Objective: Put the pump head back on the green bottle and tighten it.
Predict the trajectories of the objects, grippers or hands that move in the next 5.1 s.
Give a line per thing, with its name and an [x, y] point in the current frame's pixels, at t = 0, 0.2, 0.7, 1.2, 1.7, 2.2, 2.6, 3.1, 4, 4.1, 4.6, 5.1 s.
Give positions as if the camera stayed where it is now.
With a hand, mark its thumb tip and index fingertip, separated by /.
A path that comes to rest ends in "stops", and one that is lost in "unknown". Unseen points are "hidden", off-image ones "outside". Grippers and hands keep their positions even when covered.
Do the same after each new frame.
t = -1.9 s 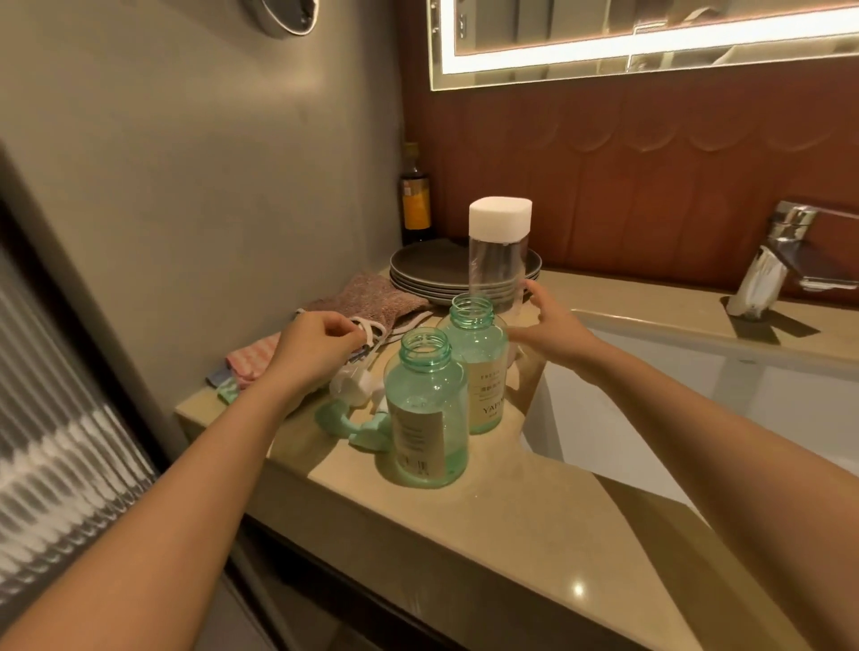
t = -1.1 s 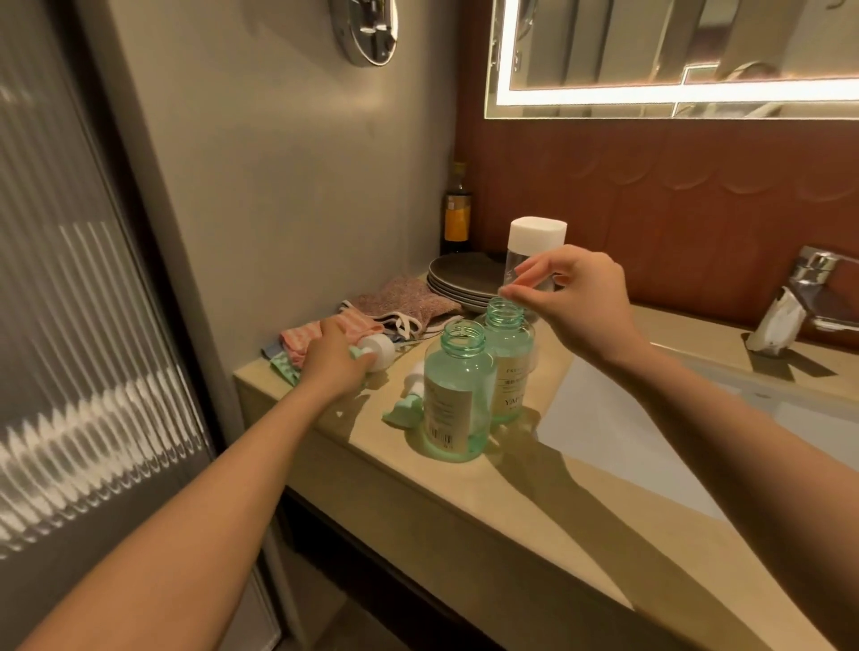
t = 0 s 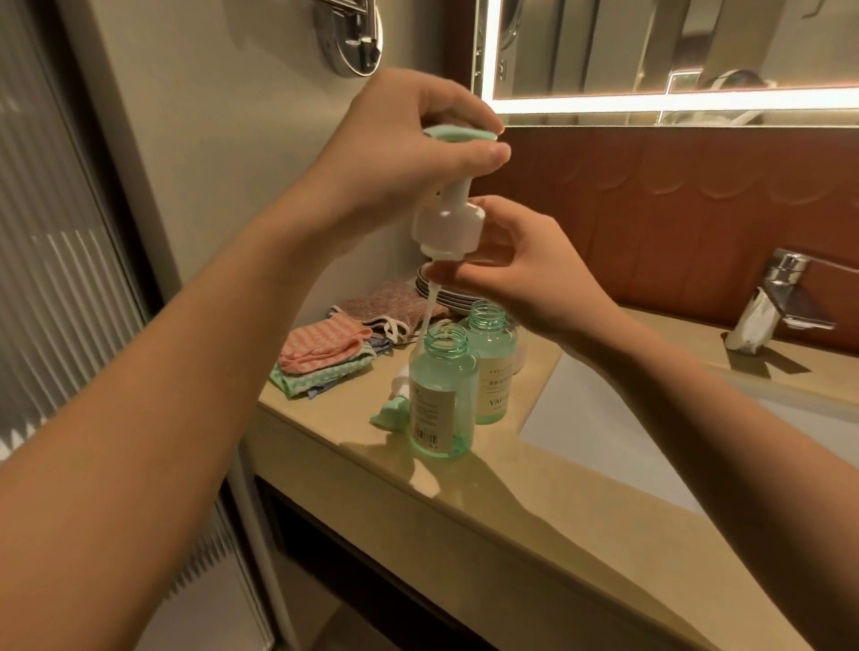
green and white pump head: [452, 199] [460, 195] [488, 158] [458, 287] [449, 290] [444, 312] stops
left hand: [514, 142]/[510, 123] [512, 140]/[509, 118] [422, 169]/[413, 148] [488, 401]/[421, 327] [486, 395]/[434, 346] [483, 397]/[432, 352] [481, 398]/[431, 347] [479, 397]/[430, 347] [484, 395]/[427, 343] [483, 396]/[430, 346] [483, 399]/[428, 358] [483, 397]/[431, 344]
right hand: [420, 273]/[435, 221] [439, 221]/[445, 185] [470, 179]/[474, 148] [445, 307]/[449, 280] [440, 309]/[441, 281] [425, 341]/[445, 306] [440, 331]/[452, 310] [434, 333]/[441, 300] [405, 335]/[428, 322] [425, 331]/[428, 313] [409, 342]/[441, 297] [428, 334]/[456, 296]

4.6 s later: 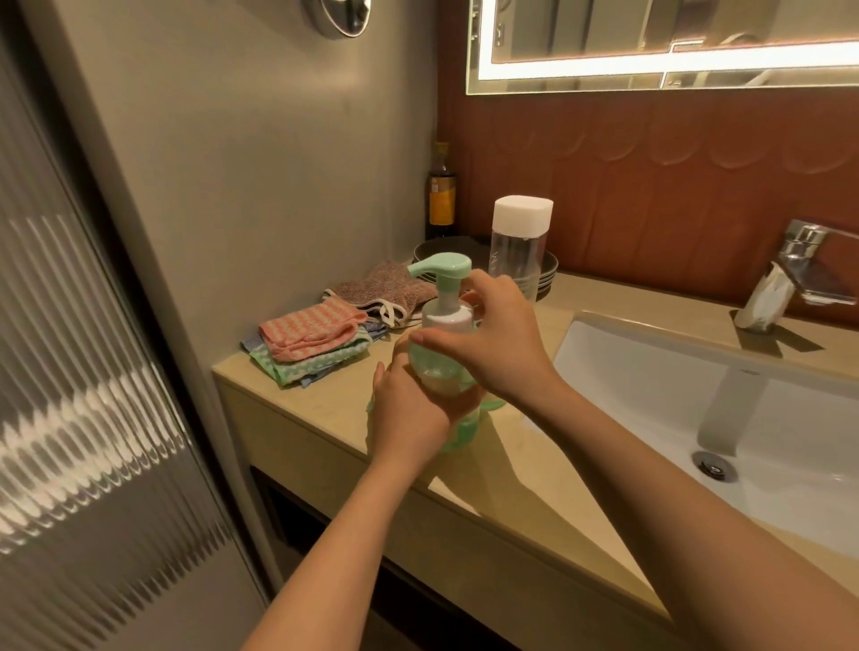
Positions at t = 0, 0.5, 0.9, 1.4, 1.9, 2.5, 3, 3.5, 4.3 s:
green and white pump head: hidden hidden hidden hidden hidden [396, 396] [389, 377] [299, 276] hidden
left hand: [487, 385]/[427, 343] [487, 383]/[429, 328] [489, 382]/[427, 328] [490, 384]/[429, 331] [493, 391]/[422, 318] [399, 404]/[391, 372] [380, 384]/[362, 344] [294, 230]/[272, 210] [558, 78]/[523, 80]
right hand: [407, 326]/[441, 276] [427, 317]/[456, 275] [422, 318]/[454, 264] [417, 330]/[445, 274] [430, 321]/[464, 284] [479, 319]/[470, 315] [470, 346]/[460, 344] [446, 319]/[428, 314] [457, 235]/[468, 205]

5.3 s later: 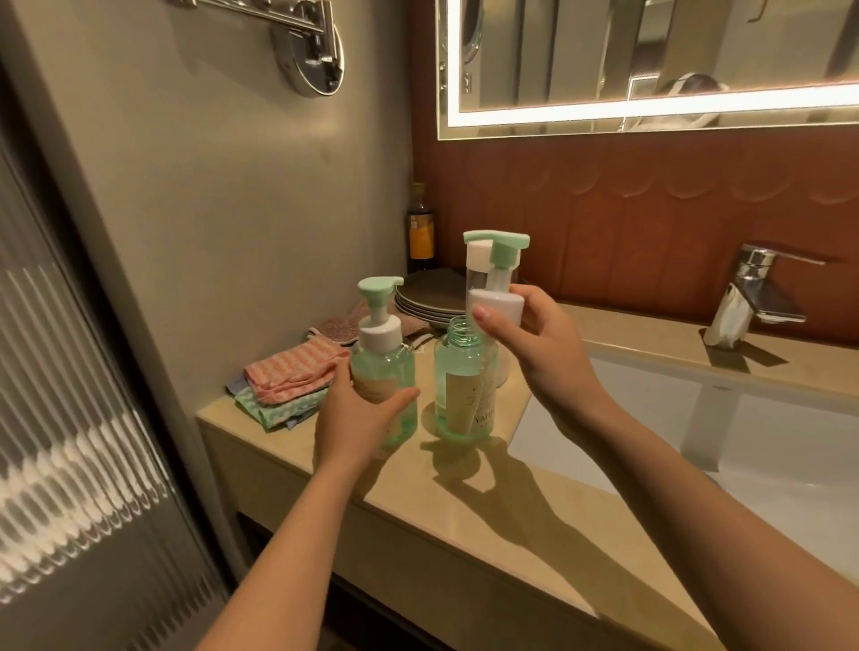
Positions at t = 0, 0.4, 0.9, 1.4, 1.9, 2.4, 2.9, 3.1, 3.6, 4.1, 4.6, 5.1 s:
green translucent bottle: [464, 384] [464, 384] [470, 380] [489, 410] stops
green and white pump head: [499, 282] [499, 171] [487, 255] [506, 298] [489, 328] stops
left hand: [418, 388]/[372, 354] [408, 397]/[360, 356] [493, 376]/[439, 325] [512, 409]/[468, 350] [522, 421]/[466, 357] stops
right hand: [475, 307]/[486, 286] [466, 196]/[489, 180] [463, 279]/[479, 257] [480, 320]/[497, 278] [471, 357]/[480, 316] [466, 352]/[492, 316] [480, 356]/[467, 324] [468, 363]/[481, 327] [480, 344]/[495, 311] [477, 351]/[477, 315] [479, 364]/[481, 323] [480, 353]/[479, 320]

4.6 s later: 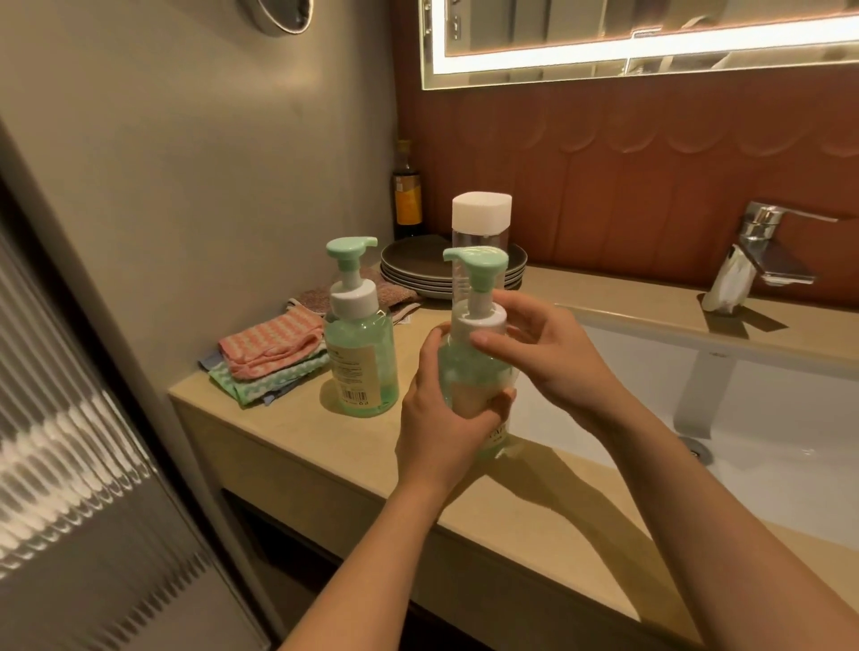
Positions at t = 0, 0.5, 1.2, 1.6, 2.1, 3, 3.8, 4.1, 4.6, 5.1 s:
green translucent bottle: [361, 358] [361, 358] [361, 358] [361, 358] [361, 358] [361, 358] [361, 358] [364, 358] [379, 354] [379, 339]
green translucent bottle: [476, 384] [476, 383] [475, 383] [476, 384] [476, 384] [471, 385] [472, 391] [467, 386] [460, 365] [456, 346]
green and white pump head: [352, 276] [352, 276] [352, 276] [352, 276] [352, 276] [352, 276] [352, 276] [351, 276] [369, 274] [372, 262]
green and white pump head: [481, 294] [479, 294] [479, 296] [479, 295] [479, 296] [473, 298] [473, 301] [469, 298] [461, 280] [457, 265]
left hand: [508, 398]/[446, 322] [509, 399]/[452, 321] [512, 399]/[449, 327] [512, 398]/[451, 319] [513, 395]/[448, 318] [507, 396]/[443, 323] [390, 320]/[315, 289] [404, 308]/[318, 265] [412, 330]/[339, 256] [397, 326]/[354, 267]
right hand: [463, 332]/[466, 287] [464, 321]/[464, 285] [433, 329]/[481, 296] [459, 335]/[456, 297] [456, 325]/[450, 296] [438, 329]/[456, 291] [442, 375]/[485, 300] [426, 386]/[484, 312] [427, 362]/[476, 296] [427, 345]/[476, 293]

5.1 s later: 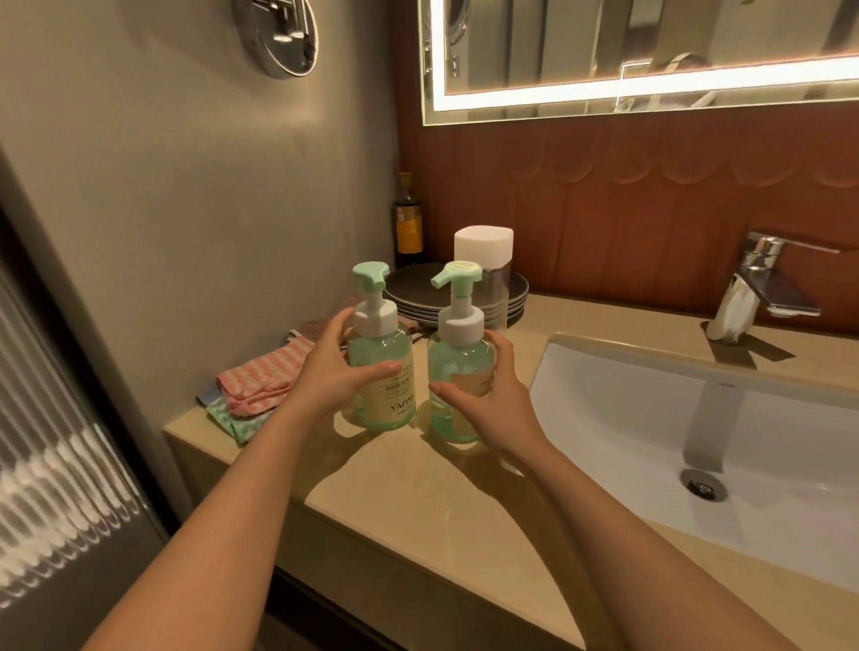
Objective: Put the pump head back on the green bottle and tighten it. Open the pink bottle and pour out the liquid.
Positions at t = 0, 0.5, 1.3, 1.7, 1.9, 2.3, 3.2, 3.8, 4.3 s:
green translucent bottle: [381, 375] [383, 364] [401, 372] [401, 372] hidden hidden hidden hidden hidden
green translucent bottle: [460, 383] [453, 375] [496, 401] [496, 401] [496, 401] hidden hidden hidden hidden
green and white pump head: [374, 298] [376, 291] [403, 303] [403, 303] hidden hidden hidden hidden hidden
left hand: [399, 362]/[355, 301] [405, 358]/[361, 304] [614, 479]/[615, 477] outside outside outside outside outside outside
right hand: [431, 382]/[479, 327] [425, 383]/[481, 325] [707, 405]/[678, 391] outside outside outside outside outside outside

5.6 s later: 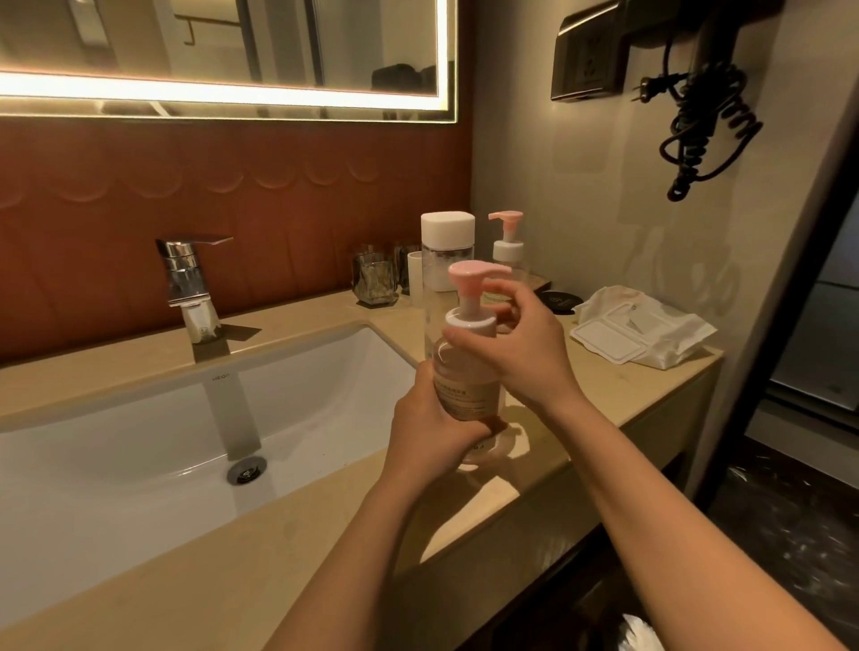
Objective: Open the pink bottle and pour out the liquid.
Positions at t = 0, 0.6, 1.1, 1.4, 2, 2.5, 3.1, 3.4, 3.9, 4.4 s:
pink and white pump head: [471, 299] [471, 298] [471, 298] [476, 298] [515, 232] [680, 269] [547, 386] [544, 395] [548, 393] [556, 384]
right hand: [444, 325]/[480, 278] [430, 328]/[459, 273] [419, 332]/[469, 272] [427, 335]/[455, 293] [478, 266]/[518, 205] [645, 271]/[683, 247] [540, 404]/[520, 363] [556, 404]/[511, 359] [545, 368]/[531, 346] [546, 374]/[520, 365]

